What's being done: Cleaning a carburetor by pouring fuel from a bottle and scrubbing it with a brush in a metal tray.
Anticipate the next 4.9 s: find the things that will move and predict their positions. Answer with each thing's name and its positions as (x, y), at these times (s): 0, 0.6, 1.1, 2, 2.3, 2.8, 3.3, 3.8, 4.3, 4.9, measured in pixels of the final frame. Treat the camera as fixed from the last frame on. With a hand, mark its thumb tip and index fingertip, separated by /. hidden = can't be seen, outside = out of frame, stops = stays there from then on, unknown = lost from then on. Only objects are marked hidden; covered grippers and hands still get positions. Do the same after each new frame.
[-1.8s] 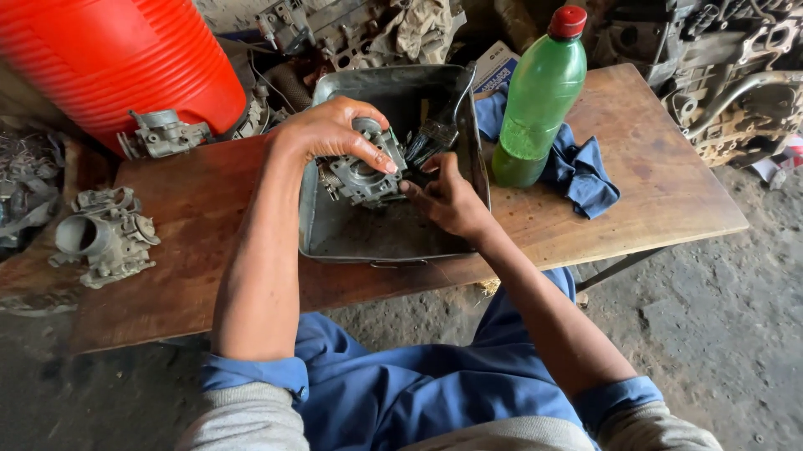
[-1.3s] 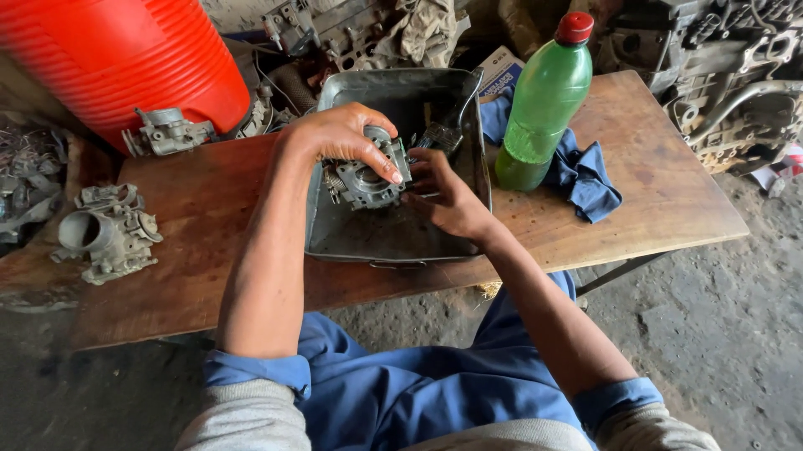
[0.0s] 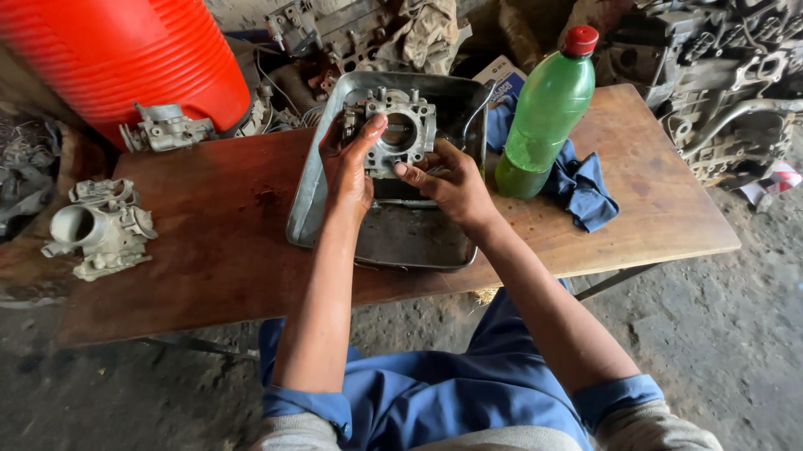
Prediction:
grey metal carburetor: (391, 132) (389, 131) (403, 133) (434, 159) (432, 157) (416, 162) (406, 147) (392, 128) (378, 122) (362, 123)
grey toothbrush: (404, 203) (404, 203) (404, 203) (404, 203) (404, 203) (404, 203) (404, 203) (404, 203) (404, 203) (410, 183)
left hand: (392, 119)/(370, 107) (383, 115)/(359, 99) (429, 152)/(401, 111) (449, 174)/(454, 171) (446, 171)/(450, 168) (411, 166)/(426, 169) (397, 179)/(349, 90) (387, 137)/(374, 133) (367, 111)/(365, 109) (350, 92)/(351, 104)
right hand: (398, 172)/(416, 164) (395, 166)/(424, 153) (437, 147)/(398, 165) (452, 164)/(428, 174) (453, 161)/(429, 170) (454, 120)/(410, 140) (437, 162)/(431, 165) (413, 156)/(410, 165) (394, 190)/(398, 185) (430, 198)/(428, 192)

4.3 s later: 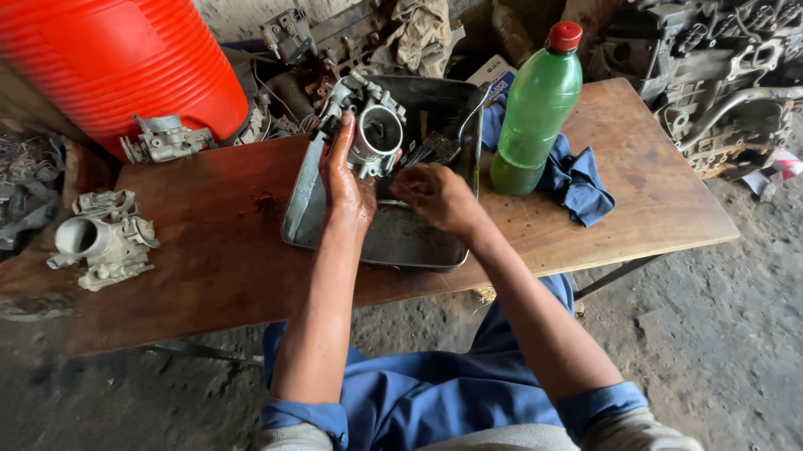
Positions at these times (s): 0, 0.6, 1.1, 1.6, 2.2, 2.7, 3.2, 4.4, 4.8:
grey metal carburetor: (368, 125) (352, 127) (349, 139) (349, 143) (350, 145) (347, 142) (343, 138) (338, 132) (341, 131)
grey toothbrush: (393, 203) (399, 184) (403, 163) (389, 162) (383, 160) (381, 150) (378, 176) (393, 153) (381, 182)
left hand: (356, 115)/(355, 114) (339, 97)/(341, 109) (357, 104)/(346, 124) (360, 111)/(347, 134) (362, 117)/(346, 132) (354, 114)/(341, 132) (336, 129)/(326, 133) (338, 121)/(320, 122) (337, 131)/(318, 127)
right hand: (388, 191)/(391, 187) (424, 199)/(422, 193) (435, 179)/(427, 173) (410, 180)/(402, 171) (410, 180)/(403, 172) (417, 159)/(398, 148) (390, 193)/(383, 179) (413, 171)/(414, 162) (399, 193)/(387, 193)

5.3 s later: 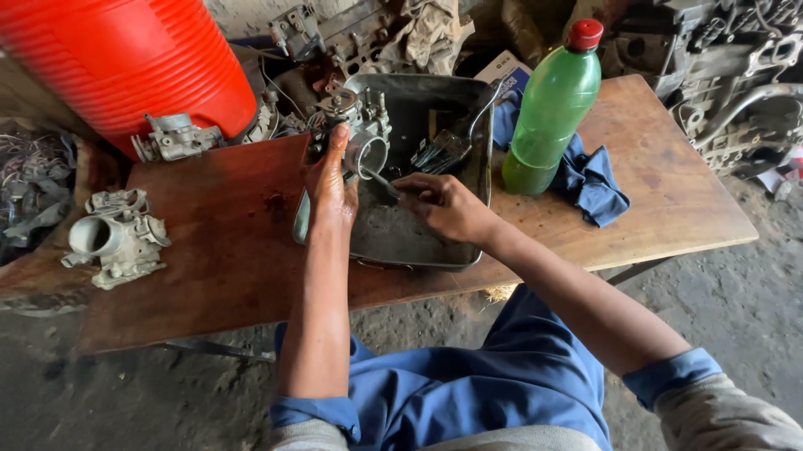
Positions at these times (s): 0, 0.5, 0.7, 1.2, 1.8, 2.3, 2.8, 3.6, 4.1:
grey metal carburetor: (354, 133) (351, 131) (345, 128) (358, 130) (351, 121) (374, 118) (358, 129) (350, 131) (358, 138)
grey toothbrush: (389, 187) (388, 179) (380, 185) (392, 180) (419, 139) (401, 97) (398, 126) (413, 181) (392, 126)
left hand: (347, 131)/(330, 131) (347, 124)/(327, 120) (338, 122)/(321, 119) (351, 127)/(330, 121) (310, 119)/(325, 118) (331, 114)/(342, 126) (342, 115)/(356, 119) (336, 118)/(339, 128) (349, 126)/(355, 134)
right hand: (402, 200)/(390, 191) (398, 196)/(386, 181) (392, 193)/(378, 192) (406, 203)/(396, 185) (447, 167)/(431, 153) (402, 150)/(407, 155) (394, 157)/(403, 145) (437, 204)/(423, 178) (403, 158)/(388, 122)

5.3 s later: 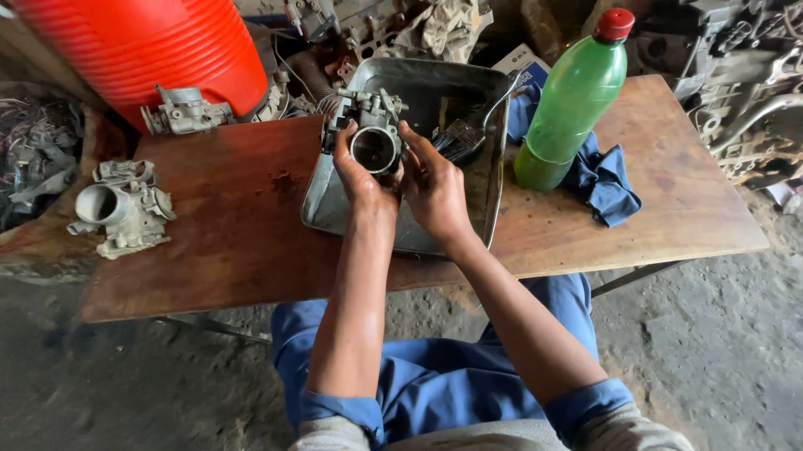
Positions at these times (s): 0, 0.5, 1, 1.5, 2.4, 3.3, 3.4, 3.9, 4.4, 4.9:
grey metal carburetor: (368, 129) (365, 136) (370, 146) (363, 143) (371, 135) (368, 143) (365, 145) (379, 146) (380, 150) (393, 151)
grey toothbrush: (398, 119) (401, 120) (409, 127) (399, 130) (399, 121) (425, 186) (432, 179) (422, 132) (425, 139) (433, 140)
left hand: (355, 125)/(367, 131) (358, 128)/(357, 136) (364, 136)/(362, 142) (357, 137)/(354, 141) (361, 131)/(364, 137) (358, 130)/(354, 135) (357, 133)/(352, 138) (371, 135)/(374, 141) (371, 140)/(369, 153) (382, 139)/(379, 152)
right hand: (405, 154)/(397, 119) (419, 159)/(406, 129) (424, 158)/(416, 132) (409, 163)/(403, 134) (413, 157)/(406, 130) (440, 201)/(432, 184) (448, 195)/(439, 179) (448, 154)/(441, 144) stops

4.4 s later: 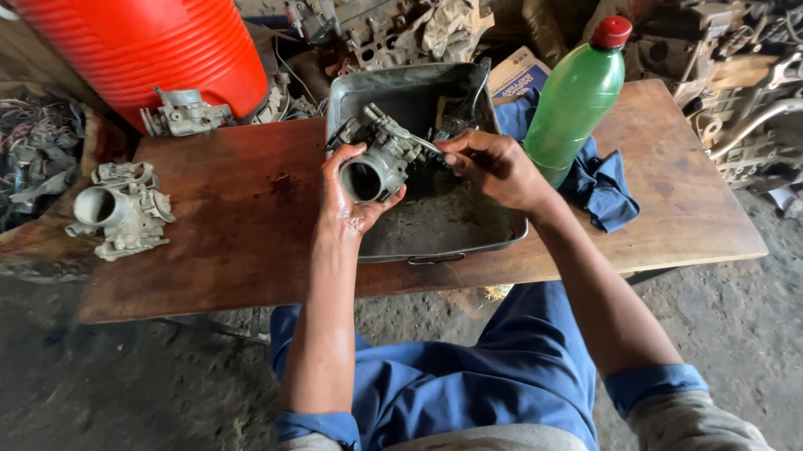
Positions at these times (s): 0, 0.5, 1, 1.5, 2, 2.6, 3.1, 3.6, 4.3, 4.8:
grey metal carburetor: (378, 154) (390, 155) (387, 162) (394, 159) (394, 165) (394, 169) (394, 173) (396, 171) (394, 175) (400, 177)
grey toothbrush: (423, 143) (431, 144) (441, 163) (437, 148) (432, 135) (418, 143) (423, 150) (429, 159) (424, 160) (429, 164)
left hand: (368, 144)/(367, 156) (380, 143)/(377, 156) (381, 150)/(373, 161) (383, 158)/(372, 150) (394, 163)/(366, 129) (417, 202)/(407, 142) (418, 197)/(401, 150) (413, 196)/(400, 149) (410, 199)/(408, 147) (414, 205)/(414, 154)
right hand: (446, 159)/(442, 151) (450, 157)/(444, 150) (460, 177)/(455, 169) (448, 172)/(445, 163) (413, 189)/(422, 165) (410, 192)/(416, 159) (448, 173)/(436, 169) (463, 178)/(439, 158) (451, 173)/(430, 164) (460, 176)/(442, 167)

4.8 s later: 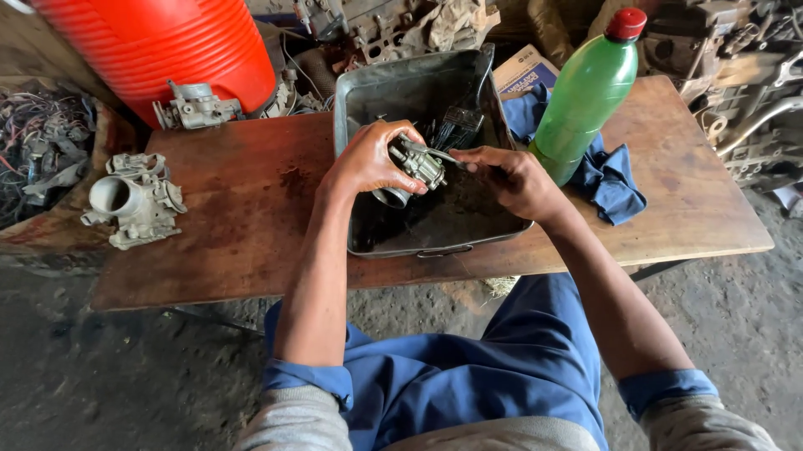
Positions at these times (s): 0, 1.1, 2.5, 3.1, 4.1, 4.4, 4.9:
grey metal carburetor: (409, 168) (404, 168) (399, 163) (393, 161) (414, 148) (406, 147) (407, 147)
grey toothbrush: (439, 154) (454, 174) (443, 161) (441, 159) (454, 165) (464, 178) (429, 192)
left hand: (423, 196)/(423, 146) (417, 194)/(415, 144) (416, 177)/(405, 137) (409, 168)/(393, 132) (424, 109)/(401, 120) (412, 103)/(394, 119) (397, 110)/(385, 123)
right hand: (469, 166)/(452, 157) (480, 188)/(470, 187) (465, 195)/(450, 168) (459, 189)/(445, 159) (471, 176)/(458, 161) (481, 191)/(472, 180) (450, 208)/(444, 201)

